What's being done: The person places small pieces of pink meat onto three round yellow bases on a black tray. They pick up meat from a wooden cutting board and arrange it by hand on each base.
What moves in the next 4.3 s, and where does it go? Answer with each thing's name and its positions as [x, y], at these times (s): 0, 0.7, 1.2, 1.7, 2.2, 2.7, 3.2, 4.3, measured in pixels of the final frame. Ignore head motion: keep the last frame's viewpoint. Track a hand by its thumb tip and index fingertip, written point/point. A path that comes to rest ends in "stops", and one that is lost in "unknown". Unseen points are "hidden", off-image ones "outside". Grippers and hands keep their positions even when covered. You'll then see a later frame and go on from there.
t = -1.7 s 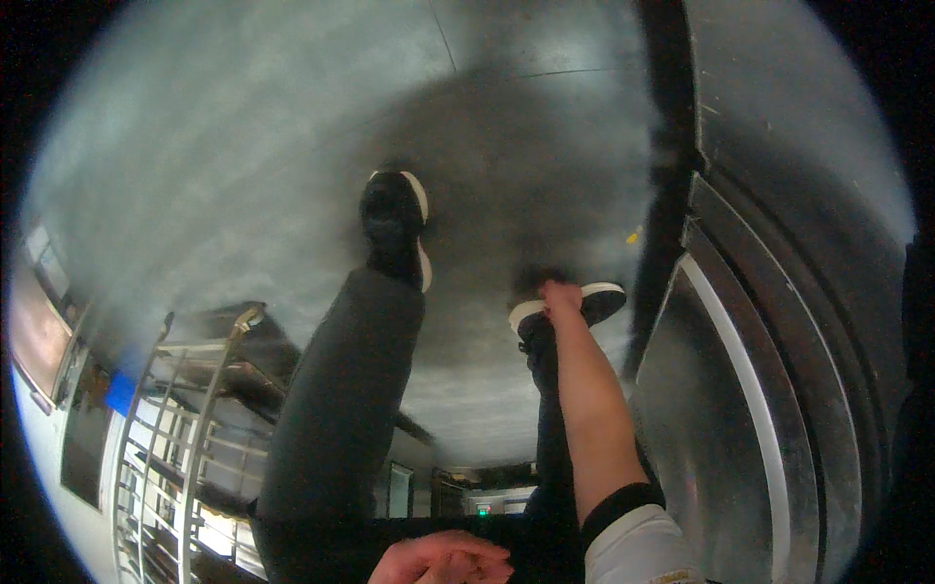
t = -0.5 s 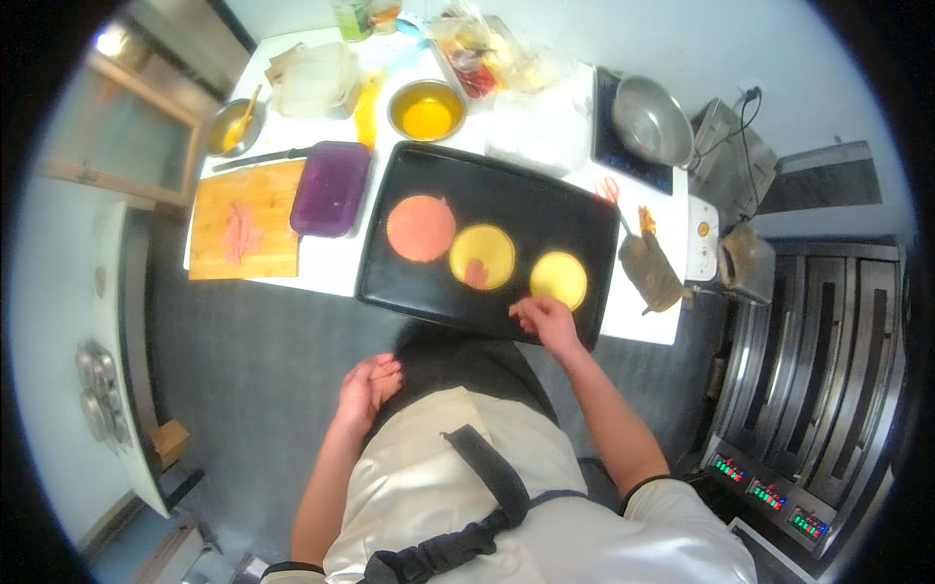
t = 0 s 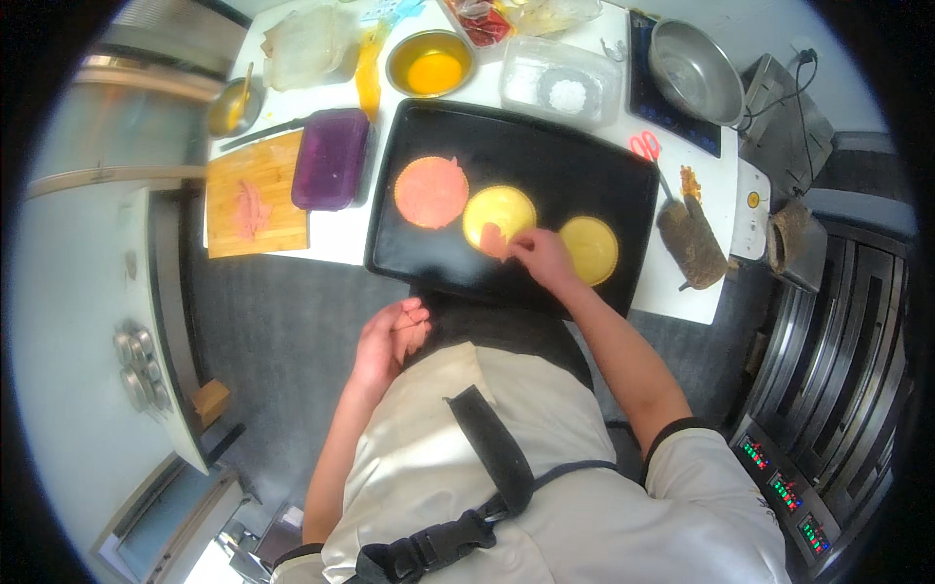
handful of pink meat slices: [409, 337] [406, 312] [428, 283] [433, 286] [438, 276] [440, 281] [436, 286] [426, 298]
pink meat strip: hidden hidden hidden hidden hidden [456, 260] [463, 258] [517, 234]
left hand: [395, 303]/[415, 304] [393, 278]/[414, 276] [414, 246]/[441, 243] [420, 248]/[447, 245] [418, 243]/[447, 233] [419, 246]/[453, 233] [416, 253]/[450, 243] [411, 260]/[437, 256]
right hand: [510, 248]/[514, 248] [521, 232]/[533, 235] [452, 284]/[446, 259] [459, 284]/[460, 256] [463, 274]/[479, 258] [462, 272]/[474, 266] [478, 254]/[484, 254] [516, 221]/[535, 223]

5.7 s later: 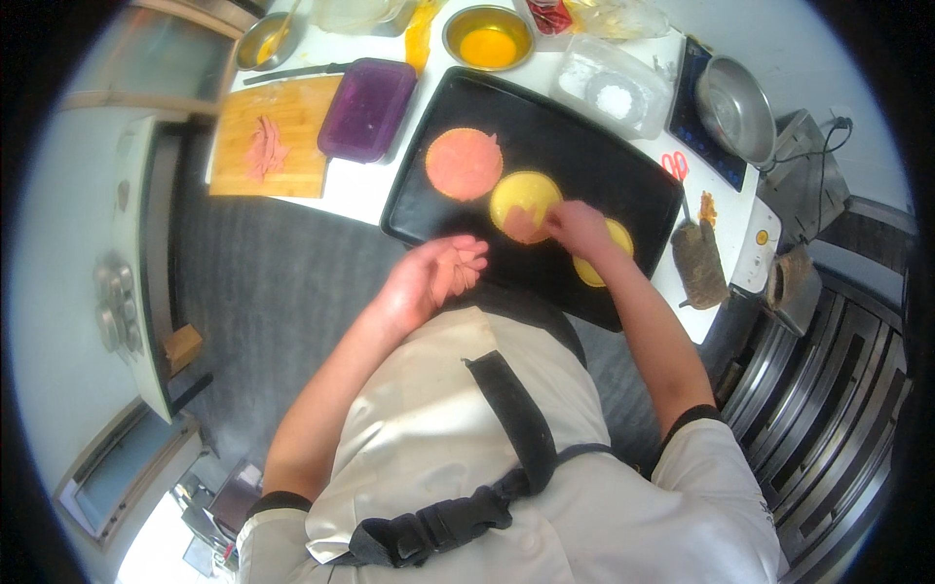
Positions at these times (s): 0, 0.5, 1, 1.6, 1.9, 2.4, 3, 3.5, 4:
pink meat strip: hidden hidden hidden [461, 248] [535, 204] [546, 205] [544, 206] [545, 206] hidden
left hand: [451, 237]/[475, 242] [448, 241]/[469, 244] [441, 231]/[471, 233] [443, 229]/[476, 234] [450, 230]/[474, 233] [447, 235]/[471, 239] [437, 239]/[460, 242] [435, 240]/[459, 243] [428, 232]/[457, 235]
right hand: [547, 222]/[554, 222] [547, 203]/[561, 201] [473, 267]/[469, 247] [463, 252]/[467, 241] [536, 201]/[538, 198] [549, 205]/[553, 203] [549, 208]/[553, 205] [551, 199]/[558, 197] [505, 230]/[511, 221]

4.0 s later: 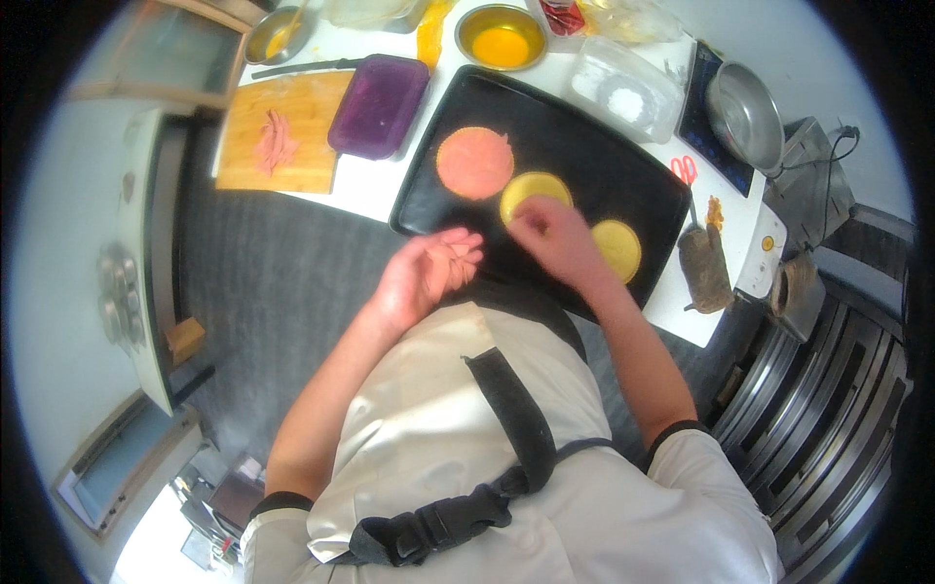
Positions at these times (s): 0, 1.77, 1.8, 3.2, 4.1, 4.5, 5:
handful of pink meat slices: [446, 269] [445, 277] [444, 276] [436, 267] [450, 277] [454, 277] [454, 288]
pink meat strip: hidden hidden hidden [453, 259] [473, 253] [475, 254] [544, 214]
left hand: [440, 231]/[468, 235] [436, 243]/[461, 244] [435, 243]/[460, 244] [422, 232]/[446, 225] [459, 249]/[465, 249] [468, 252]/[472, 253] [461, 258]/[469, 257]
right hand: [515, 230]/[521, 222] [559, 196]/[560, 192] [560, 194]/[561, 190] [461, 268]/[459, 253] [480, 255]/[480, 254] [482, 257]/[484, 258] [548, 208]/[551, 210]

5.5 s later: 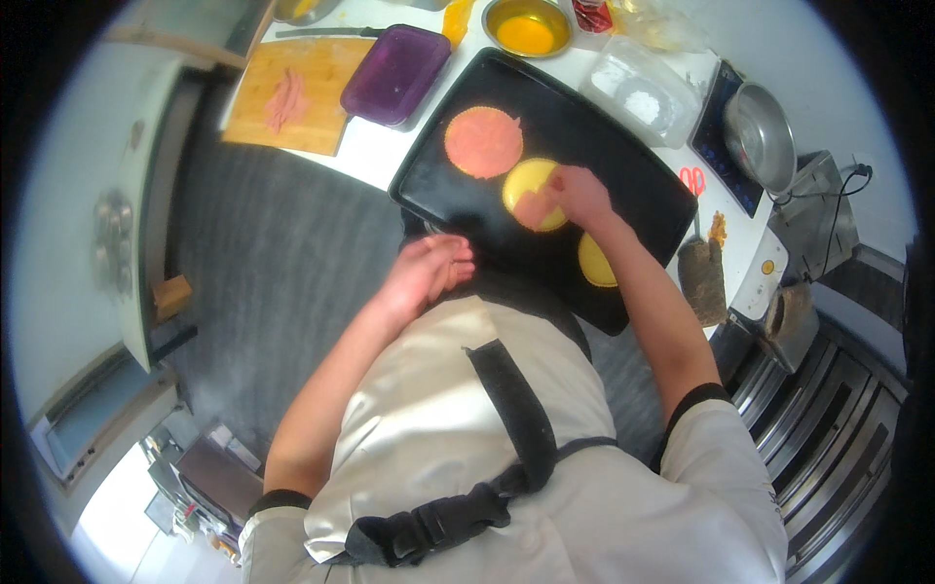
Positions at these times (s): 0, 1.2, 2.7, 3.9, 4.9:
handful of pink meat slices: [446, 274] [452, 265] [477, 246] [471, 258] [465, 255]
pink meat strip: hidden hidden [499, 225] [546, 185] [547, 180]
left hand: [454, 241]/[464, 243] [450, 223]/[484, 235] [491, 231]/[500, 229] [474, 252]/[476, 256] [467, 250]/[470, 252]
right hand: [548, 190]/[554, 189] [462, 245]/[467, 235] [500, 229]/[502, 228] [548, 188]/[548, 187] [546, 178]/[554, 177]

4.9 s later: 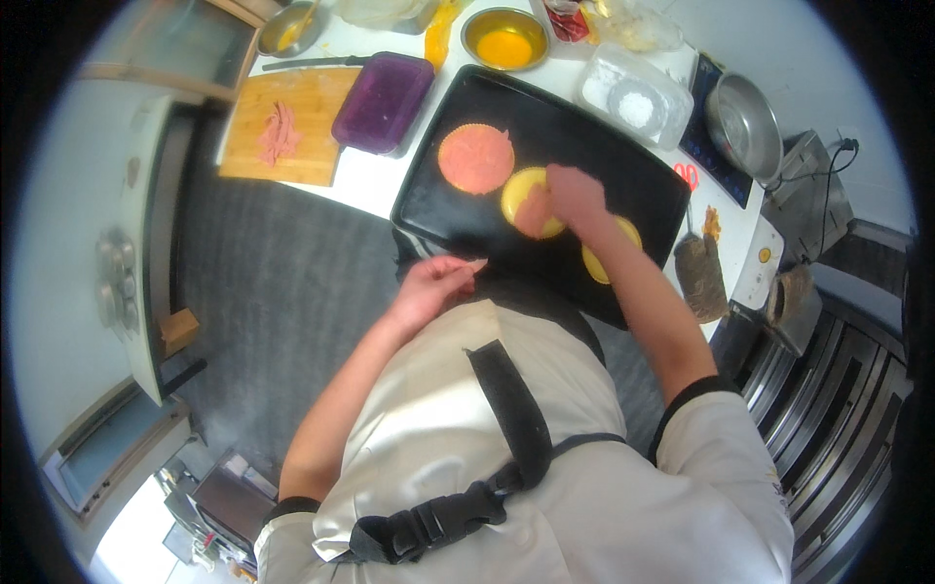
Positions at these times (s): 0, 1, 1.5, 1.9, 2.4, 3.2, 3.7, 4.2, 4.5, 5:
handful of pink meat slices: [466, 274] [454, 286] [454, 287] [451, 287] [446, 290] [438, 288] [440, 274] [452, 268] [457, 269] [463, 271]
left hand: [468, 270]/[471, 271] [465, 267]/[472, 268] [464, 267]/[471, 267] [461, 267]/[469, 267] [456, 269]/[463, 269] [440, 258]/[455, 266] [434, 233]/[461, 243] [445, 235]/[466, 240] [455, 245]/[464, 243] [462, 254]/[468, 254]
right hand: [539, 191]/[546, 190] [552, 188]/[554, 186] [555, 181]/[559, 177] [541, 185]/[546, 182] [553, 182]/[555, 178] [523, 201]/[531, 197] [446, 260]/[451, 249] [471, 254]/[477, 244] [476, 253]/[478, 247] [482, 250]/[483, 238]

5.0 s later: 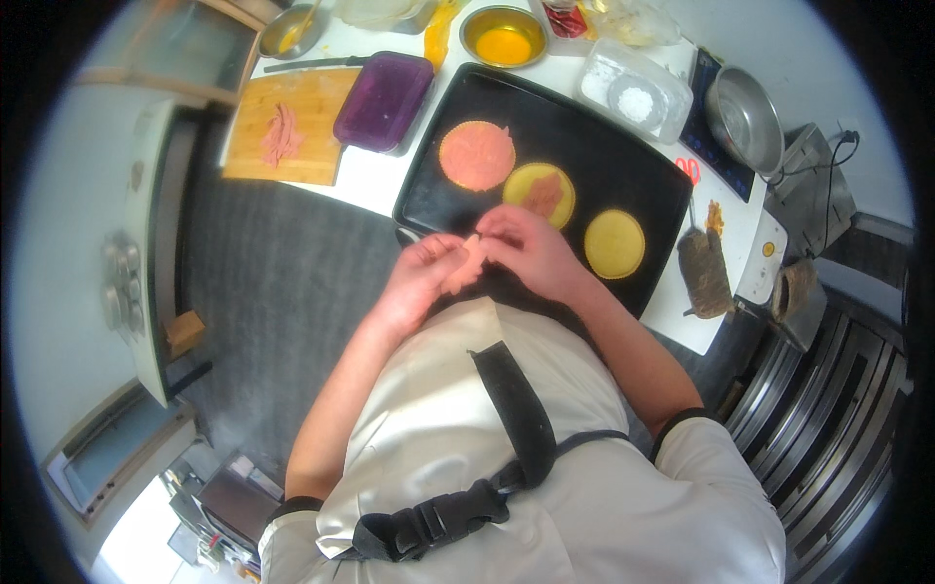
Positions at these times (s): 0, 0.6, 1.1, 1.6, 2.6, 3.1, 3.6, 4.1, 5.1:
handful of pink meat slices: [465, 266] [466, 258] [465, 271] [449, 273] [439, 277] [445, 277] [449, 275] [448, 276] [455, 265]
pink meat strip: [476, 245] [509, 232] [542, 180] stops
left hand: [463, 250]/[469, 249] [470, 260]/[469, 248] [471, 270]/[470, 266] [455, 267]/[454, 269] [436, 260]/[447, 262] [441, 263]/[451, 264] [450, 266]/[454, 267] [450, 264]/[454, 261] [448, 258]/[455, 261]
right hand: [483, 245]/[484, 233] [522, 222]/[525, 220] [541, 172]/[544, 173] [555, 164]/[556, 161] [548, 167]/[551, 166] [553, 170]/[557, 171] [555, 167]/[560, 168] [563, 161]/[571, 166] [465, 259]/[462, 262]

